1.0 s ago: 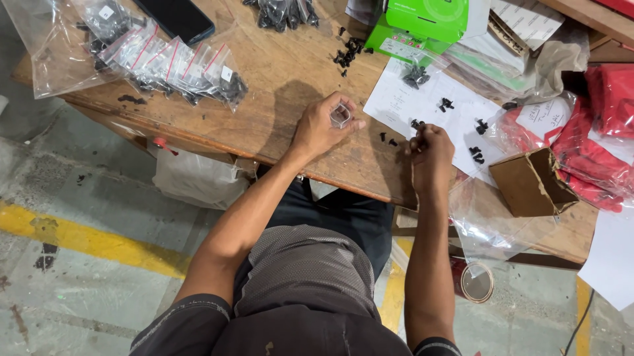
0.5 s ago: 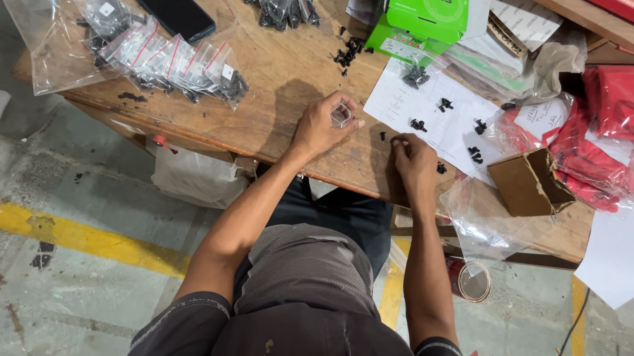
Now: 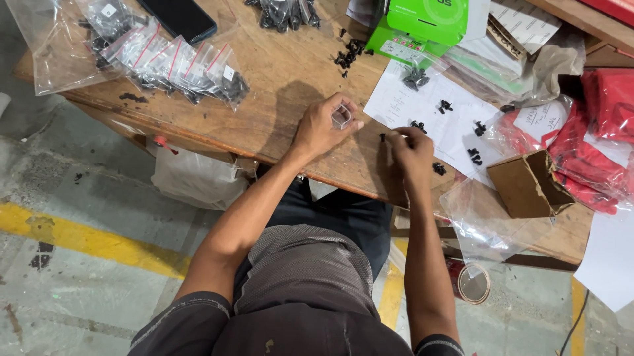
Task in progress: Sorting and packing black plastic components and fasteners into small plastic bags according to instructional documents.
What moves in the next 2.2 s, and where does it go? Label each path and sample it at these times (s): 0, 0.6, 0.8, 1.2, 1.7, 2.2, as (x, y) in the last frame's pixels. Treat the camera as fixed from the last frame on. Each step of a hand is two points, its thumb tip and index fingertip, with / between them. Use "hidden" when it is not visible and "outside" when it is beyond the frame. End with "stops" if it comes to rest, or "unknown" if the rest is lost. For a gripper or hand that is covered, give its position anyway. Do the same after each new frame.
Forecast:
handful of black plastic fasteners: (385, 137) (390, 112) (375, 98) (361, 101) (349, 117) (339, 116)
right hand: (398, 134)/(395, 134) (416, 102)/(395, 96) (400, 82)/(387, 84) (388, 78)/(373, 81) (377, 74)/(359, 63) (433, 128)/(436, 118)

